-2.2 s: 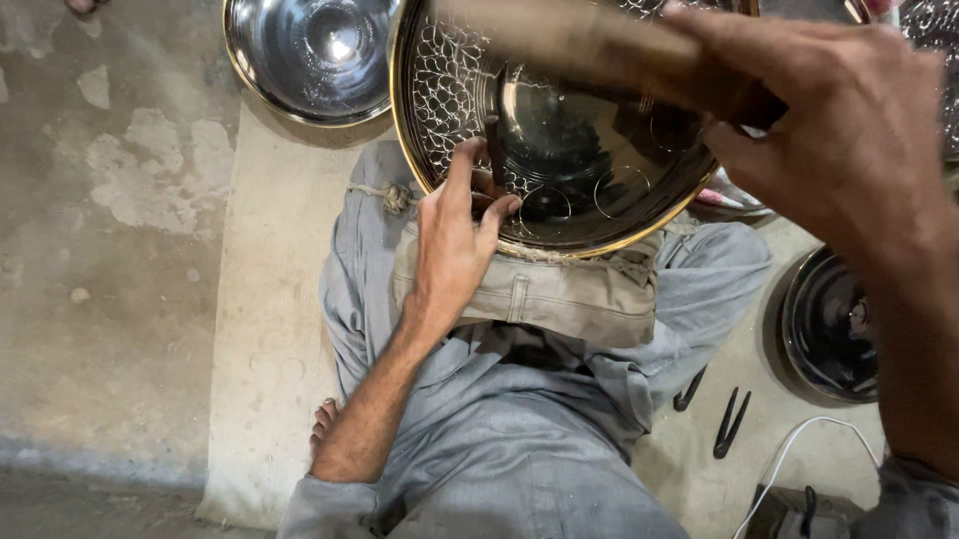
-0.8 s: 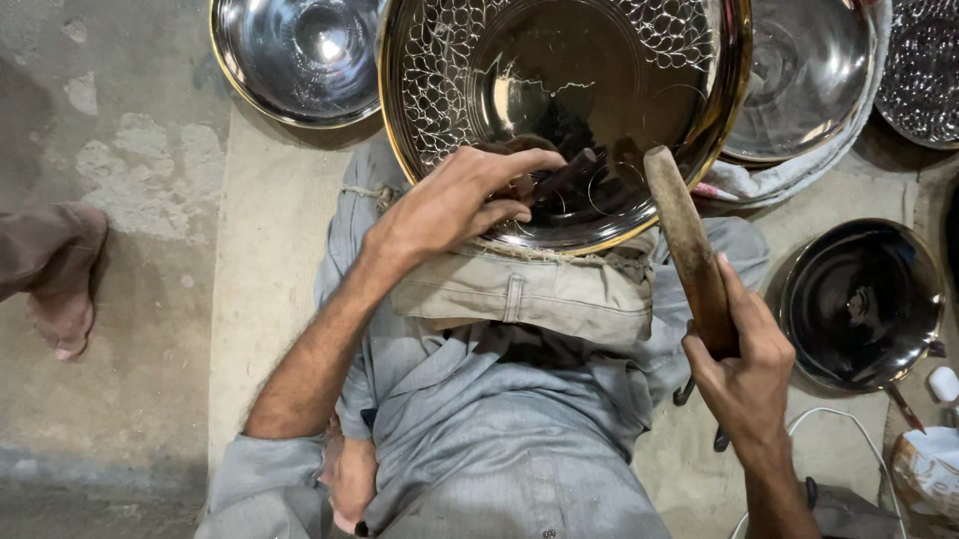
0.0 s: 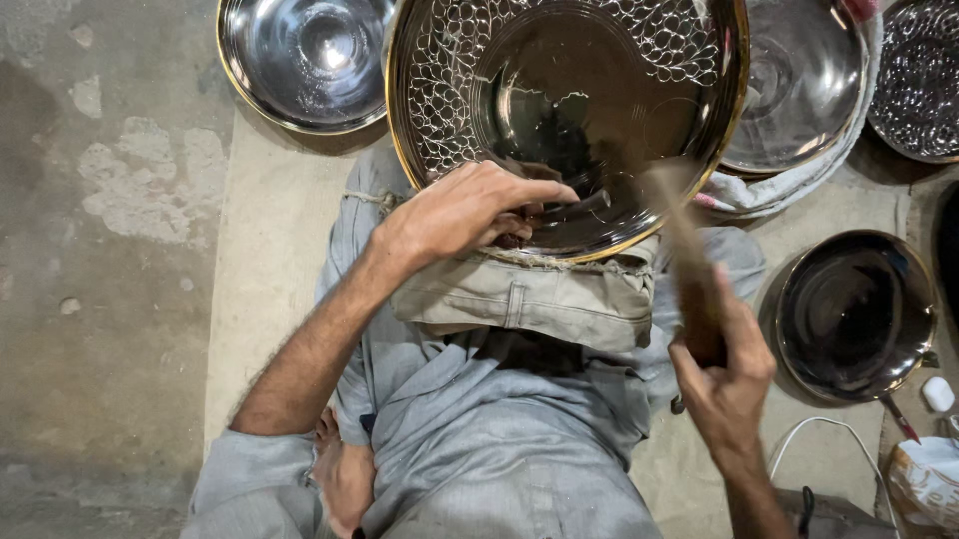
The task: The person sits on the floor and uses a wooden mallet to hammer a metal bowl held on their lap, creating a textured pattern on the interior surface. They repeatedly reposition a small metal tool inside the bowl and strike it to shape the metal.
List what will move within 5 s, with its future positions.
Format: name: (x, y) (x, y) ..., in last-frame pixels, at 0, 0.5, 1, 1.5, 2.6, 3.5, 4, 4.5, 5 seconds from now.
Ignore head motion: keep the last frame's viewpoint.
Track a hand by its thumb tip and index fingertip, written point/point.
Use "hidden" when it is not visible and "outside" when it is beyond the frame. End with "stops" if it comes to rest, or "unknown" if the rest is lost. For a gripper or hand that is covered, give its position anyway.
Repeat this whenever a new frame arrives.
wooden mallet stick: (694, 292) (813, 344) (840, 294) (742, 220) (725, 135) (705, 170) (716, 279) (734, 266) (699, 265)
small metal chisel: (569, 211) (506, 128) (578, 167) (600, 191) (540, 150) (559, 171) (590, 176) (607, 182) (608, 203)
left hand: (522, 228)/(573, 190) (513, 174)/(502, 107) (566, 199)/(586, 142) (564, 214)/(619, 169) (545, 193)/(533, 133) (556, 198)/(573, 148) (562, 203)/(609, 164) (564, 202)/(618, 163) (570, 215)/(628, 188)
right hand: (674, 341)/(718, 266) (712, 335)/(748, 326) (716, 303)/(756, 289) (726, 270)/(779, 226) (754, 192)/(749, 81) (734, 221)/(746, 122) (699, 309)/(746, 263) (673, 305)/(694, 306) (675, 289)/(698, 288)

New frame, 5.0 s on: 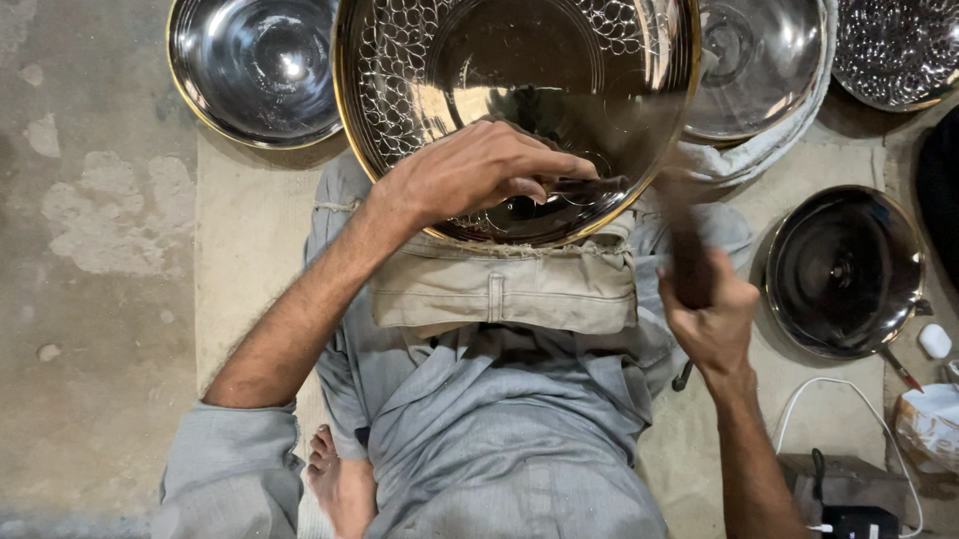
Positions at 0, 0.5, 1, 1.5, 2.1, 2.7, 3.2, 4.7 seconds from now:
wooden mallet stick: (683, 240) (660, 210) (672, 170) (665, 132) (593, 68) (622, 43) (579, 60) (645, 81)
small metal chisel: (584, 186) (576, 189) (571, 165) (536, 147) (487, 137) (485, 140) (480, 145) (518, 138)
left hand: (548, 202)/(602, 169) (546, 196)/(596, 164) (538, 189)/(577, 141) (525, 174)/(538, 118) (510, 170)/(482, 115) (510, 173)/(479, 124) (509, 167)/(473, 124) (523, 172)/(509, 112)
right hand: (663, 266)/(686, 262) (656, 268)/(687, 250) (680, 242)/(709, 212) (714, 192)/(729, 99) (662, 114)/(617, 24) (654, 80)/(615, 5) (659, 121)/(626, 24) (696, 118)/(674, 24)

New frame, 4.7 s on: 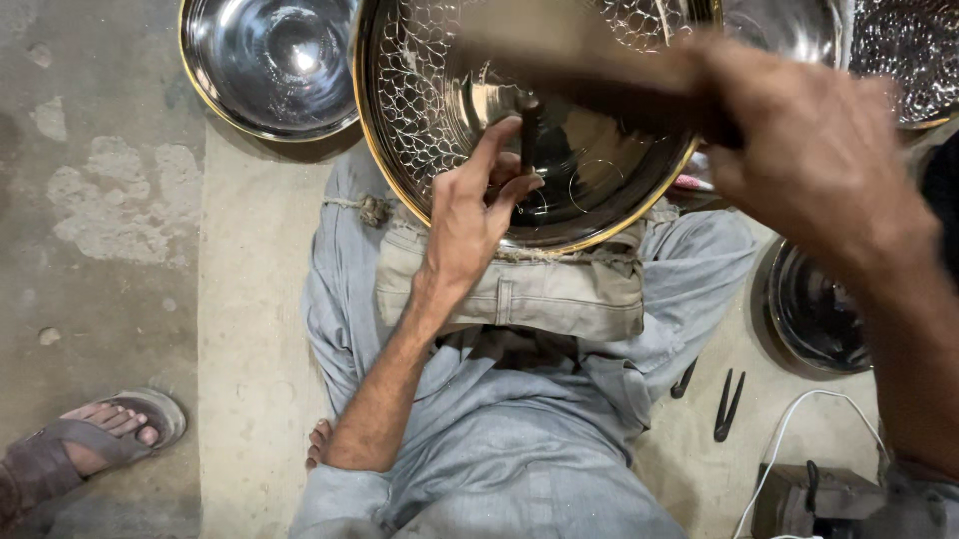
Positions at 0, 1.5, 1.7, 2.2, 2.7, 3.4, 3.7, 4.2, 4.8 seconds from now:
wooden mallet stick: (659, 90) (647, 189) (671, 190) (693, 178) (696, 173) (666, 171) (679, 150) (659, 108) (615, 54)
small metal chisel: (529, 141) (572, 186) (572, 199) (543, 164) (554, 171) (553, 176) (546, 177) (524, 168) (499, 159)
left hand: (533, 176)/(522, 115) (523, 207)/(586, 168) (530, 217)/(587, 180) (525, 200)/(548, 140) (537, 206)/(560, 143) (533, 207)/(567, 152) (533, 204)/(557, 146) (520, 199)/(527, 140) (511, 191)/(495, 137)
right hand: (708, 129)/(691, 34) (680, 243)/(695, 194) (672, 241)/(690, 208) (665, 237)/(699, 199) (703, 232)/(734, 159) (692, 229)/(698, 147) (698, 210)/(712, 127) (689, 169)/(672, 79) (664, 124)/(629, 36)

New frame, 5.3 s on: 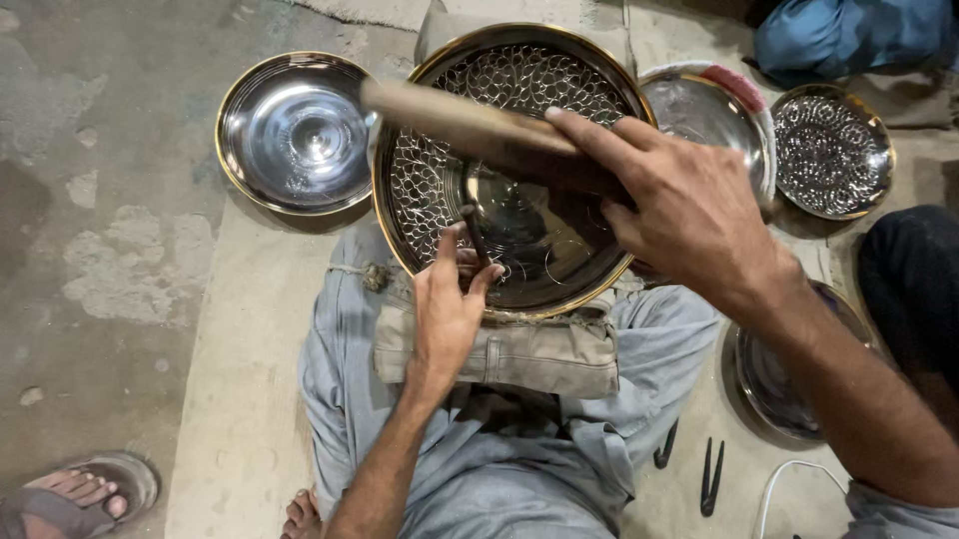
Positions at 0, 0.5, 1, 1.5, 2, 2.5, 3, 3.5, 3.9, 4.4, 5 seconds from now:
wooden mallet stick: (554, 153) (567, 156) (624, 188) (593, 169) (589, 168) (608, 156) (624, 210) (645, 235) (638, 281) (644, 334) (653, 239)
small metal chisel: (478, 240) (481, 240) (482, 243) (481, 232) (486, 230) (500, 238) (505, 236) (533, 249) (548, 265) (559, 294) (513, 220)
left hand: (496, 265)/(472, 226) (504, 268)/(476, 227) (509, 267)/(479, 217) (506, 259)/(482, 223) (504, 253)/(479, 207) (512, 272)/(492, 222) (506, 271)/(499, 221) (522, 276)/(536, 226) (525, 289)/(557, 245) (522, 293)/(570, 280) (504, 252)/(519, 202)
right hand: (621, 199)/(560, 131) (630, 226)/(581, 144) (641, 216)/(607, 160) (644, 206)/(583, 139) (640, 203)/(602, 141) (641, 229)/(622, 135) (661, 247)/(632, 172) (670, 289)/(669, 219) (664, 333)/(674, 272) (648, 352)/(658, 326) (617, 278)/(637, 249)

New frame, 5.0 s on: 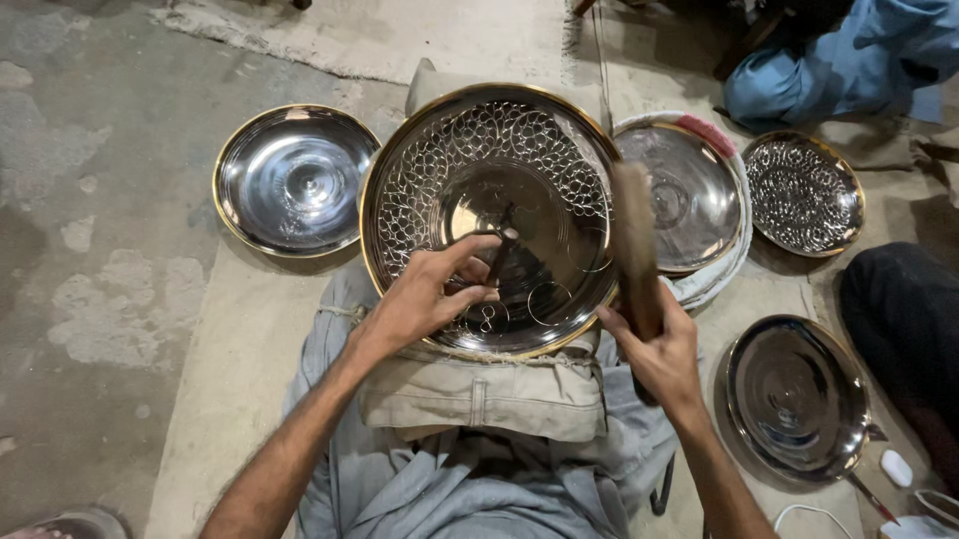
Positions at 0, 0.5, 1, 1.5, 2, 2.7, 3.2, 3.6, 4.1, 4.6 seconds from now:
wooden mallet stick: (638, 277) (652, 259) (652, 344) (662, 402) (619, 378) (637, 344) (635, 280) (652, 215) (606, 187) (566, 195)
small metal chisel: (501, 260) (540, 275) (557, 315) (556, 335) (545, 336) (545, 302) (523, 274) (500, 258) (485, 256) (469, 263)
left hand: (492, 292)/(506, 243) (521, 307)/(546, 261) (524, 321)/(570, 301) (517, 313)/(564, 318) (511, 312)/(569, 325) (510, 308)/(549, 286) (506, 297)/(524, 251) (494, 290)/(494, 243) (488, 287)/(482, 246) (492, 290)/(467, 260)
right hand: (606, 316)/(624, 287) (616, 302)/(644, 274) (624, 375)/(654, 355) (635, 381)/(652, 365) (633, 388)/(651, 370) (638, 373)/(653, 344) (661, 318)/(660, 257) (650, 274)/(646, 201) (649, 242)/(614, 184) (626, 244)/(571, 173)

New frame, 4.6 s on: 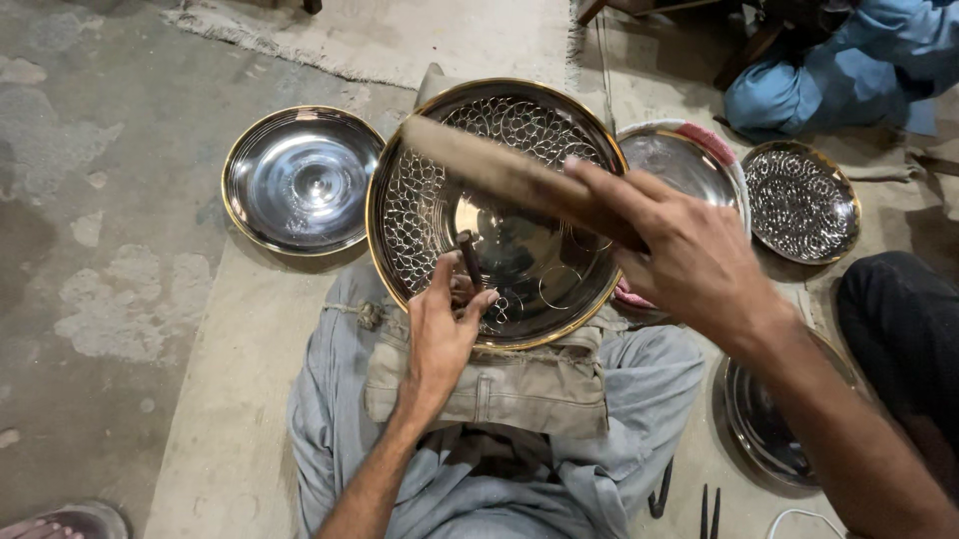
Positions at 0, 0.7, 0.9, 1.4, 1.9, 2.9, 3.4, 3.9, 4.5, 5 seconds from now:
wooden mallet stick: (569, 198) (625, 280) (685, 269) (687, 315) (649, 379) (665, 397) (640, 334) (648, 287) (636, 229) (624, 210)
small metal chisel: (472, 264) (533, 276) (537, 278) (539, 288) (550, 322) (562, 330) (544, 287) (496, 261) (487, 275) (500, 264)
left hand: (495, 291)/(471, 261) (517, 307)/(534, 258) (519, 308)/(537, 259) (515, 314)/(548, 272) (513, 326)/(561, 306) (522, 320)/(570, 313) (514, 309)/(556, 271) (508, 291)/(494, 242) (502, 290)/(482, 250) (513, 293)/(502, 246)
right hand: (627, 247)/(575, 176) (668, 327)/(652, 259) (665, 327)/(681, 265) (658, 350)/(674, 317) (640, 382)/(659, 362) (640, 391)/(659, 374) (656, 373)/(674, 337) (657, 341)/(676, 283) (641, 238)/(605, 187) (667, 251)/(632, 174)

